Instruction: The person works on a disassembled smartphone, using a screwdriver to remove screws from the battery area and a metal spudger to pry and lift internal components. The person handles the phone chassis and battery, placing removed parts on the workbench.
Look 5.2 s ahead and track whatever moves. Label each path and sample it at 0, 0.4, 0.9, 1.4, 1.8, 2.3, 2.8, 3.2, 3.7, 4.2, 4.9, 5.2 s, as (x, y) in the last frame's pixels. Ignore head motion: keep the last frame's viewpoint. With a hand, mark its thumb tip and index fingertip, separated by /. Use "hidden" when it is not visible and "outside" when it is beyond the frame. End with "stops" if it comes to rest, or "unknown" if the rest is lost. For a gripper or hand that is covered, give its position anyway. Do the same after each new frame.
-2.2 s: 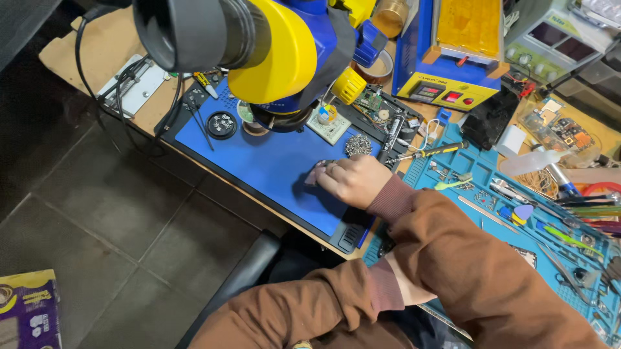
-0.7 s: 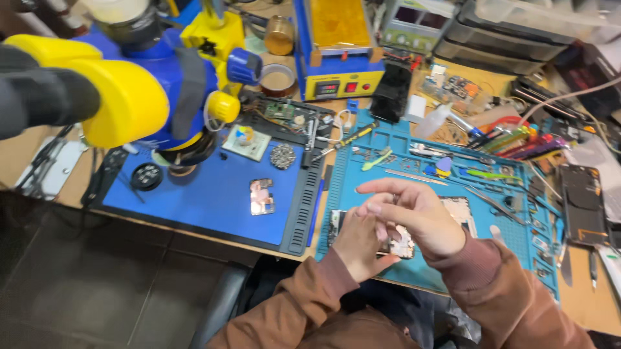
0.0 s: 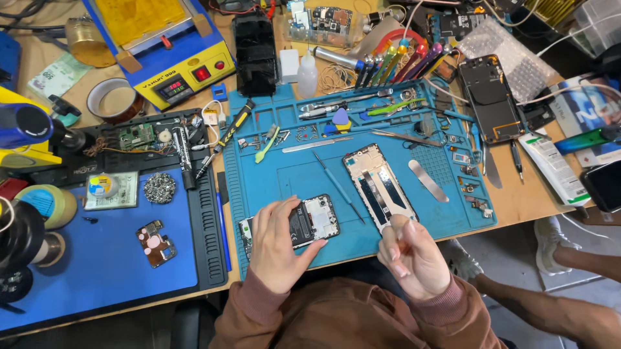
left hand: (325, 239)/(297, 202) (315, 240)/(292, 200) (316, 235)/(297, 214) (317, 236)/(297, 214) (315, 235)/(297, 212) (318, 242)/(292, 201) (312, 246)/(286, 206) (312, 245)/(286, 205) (305, 246)/(280, 208) (306, 248)/(281, 206) (311, 239)/(287, 210) (315, 239)/(298, 222)
right hand: (406, 223)/(409, 245) (379, 244)/(374, 243) (332, 273)/(345, 268) (333, 266)/(342, 261) (334, 264)/(344, 262) (340, 262)/(340, 250) (373, 255)/(365, 247) (368, 260)/(363, 288) (321, 246)/(333, 220) (321, 238)/(320, 191) (331, 255)/(346, 248) (325, 265)/(350, 265)

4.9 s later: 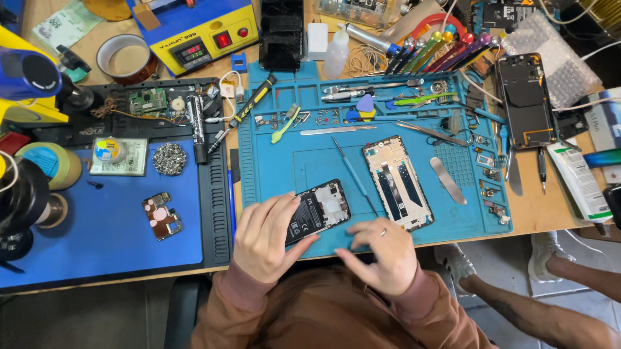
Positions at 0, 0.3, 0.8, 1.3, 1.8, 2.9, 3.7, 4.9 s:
smartphone chassis with black battery: (305, 213) (312, 219) (305, 214) (320, 200) (329, 218) (341, 209) (319, 215) (305, 209)
left hand: (319, 233)/(298, 201) (324, 234)/(308, 215) (323, 233)/(272, 200) (326, 228)/(297, 200) (316, 234)/(313, 216) (333, 234)/(325, 224) (307, 232)/(302, 214) (298, 223)/(290, 218)
right hand: (336, 251)/(353, 245) (330, 261)/(355, 263) (344, 251)/(348, 235) (332, 220)/(317, 200) (344, 232)/(328, 213) (364, 261)/(385, 253) (346, 242)/(351, 212) (324, 268)/(337, 213)

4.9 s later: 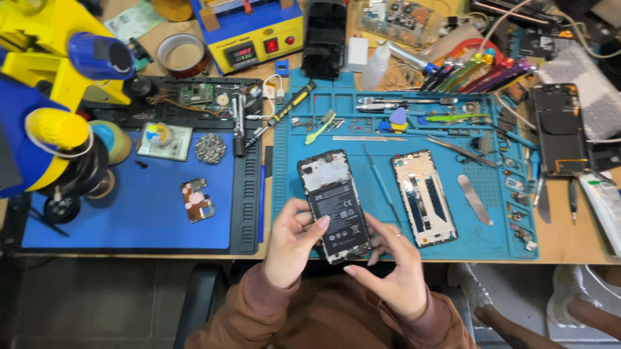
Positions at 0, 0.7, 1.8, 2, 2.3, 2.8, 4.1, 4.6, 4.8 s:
left hand: (326, 219)/(318, 214) (329, 221)/(312, 219) (327, 220)/(317, 213) (336, 225)/(325, 217) (336, 227)/(324, 220) (336, 229)/(324, 222) (338, 233)/(324, 226) (343, 239)/(330, 228) (344, 239)/(331, 229)
right hand: (348, 267)/(365, 215) (405, 218)/(406, 224) (386, 243)/(377, 221) (370, 250)/(372, 221) (366, 251)/(370, 227) (365, 251)/(368, 230) (362, 251)/(365, 231) stops

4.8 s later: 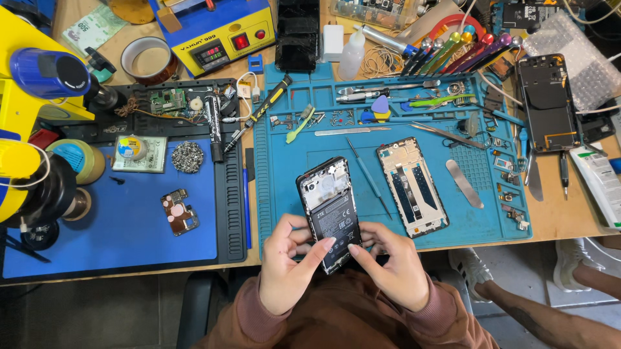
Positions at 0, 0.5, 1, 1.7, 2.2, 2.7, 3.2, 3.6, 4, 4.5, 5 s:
smartphone chassis with black battery: (330, 214) (334, 214) (335, 213) (337, 212) (329, 216) (329, 223) (329, 223) (329, 216) (326, 207) (333, 212) (332, 201)
left hand: (331, 241)/(317, 231) (326, 234)/(320, 218) (328, 236)/(319, 223) (328, 236)/(320, 225) (318, 234)/(312, 219) (317, 238)/(311, 220) (319, 244)/(311, 228) (318, 229)/(313, 214) (315, 221)/(309, 206) (324, 222)/(314, 202) (325, 225)/(311, 200)
right hand: (352, 248)/(350, 229) (356, 245)/(358, 235) (365, 248)/(383, 246) (319, 270)/(339, 255) (365, 222)/(393, 207) (358, 232)/(361, 217) (359, 226)/(362, 210) (364, 224)/(356, 197) (369, 242)/(356, 214) (356, 263)/(362, 227) (353, 252)/(365, 225)

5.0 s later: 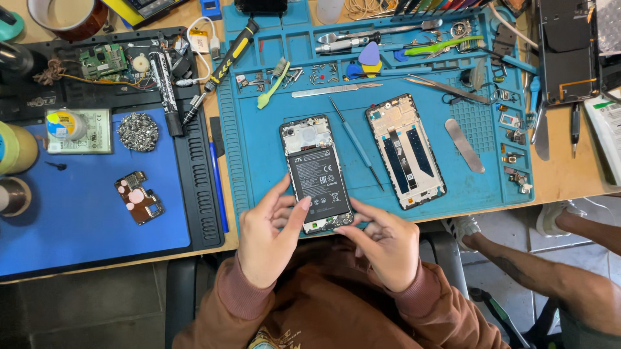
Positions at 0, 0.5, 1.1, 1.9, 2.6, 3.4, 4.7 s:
blue-handled double-ended metal spudger: (356, 143) (356, 143) (356, 143) (351, 138) (453, 196) (384, 248) (360, 274)
left hand: (307, 204)/(291, 175) (319, 233)/(293, 185) (324, 230)/(285, 188) (306, 215)/(302, 197) (318, 239)/(312, 208) (318, 229)/(320, 202) (319, 230)/(320, 203)
right hand: (340, 230)/(352, 200) (335, 234)/(350, 200) (338, 248)/(343, 208) (359, 157)/(358, 147) (432, 206)/(441, 172) (371, 247)/(365, 237) (353, 266)/(344, 254)

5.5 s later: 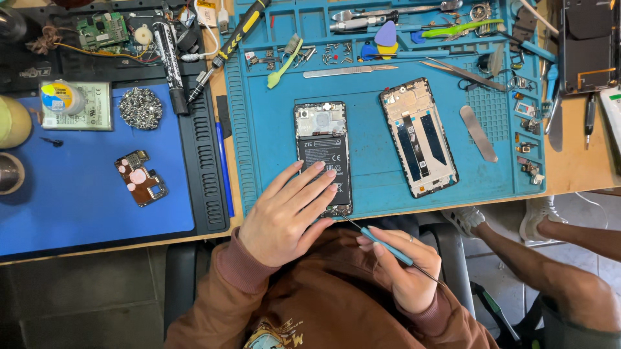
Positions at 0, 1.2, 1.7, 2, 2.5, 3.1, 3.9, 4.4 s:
blue-handled double-ended metal spudger: (388, 247) (367, 272) (363, 270) (366, 267) (366, 265) (372, 259) (396, 256) (410, 237)
right hand: (376, 243)/(370, 231) (354, 254)/(353, 250) (351, 248)/(352, 247) (354, 252)/(353, 246) (356, 250)/(353, 247) (360, 245)/(358, 245) (385, 248)/(384, 245) (396, 233)/(404, 233)

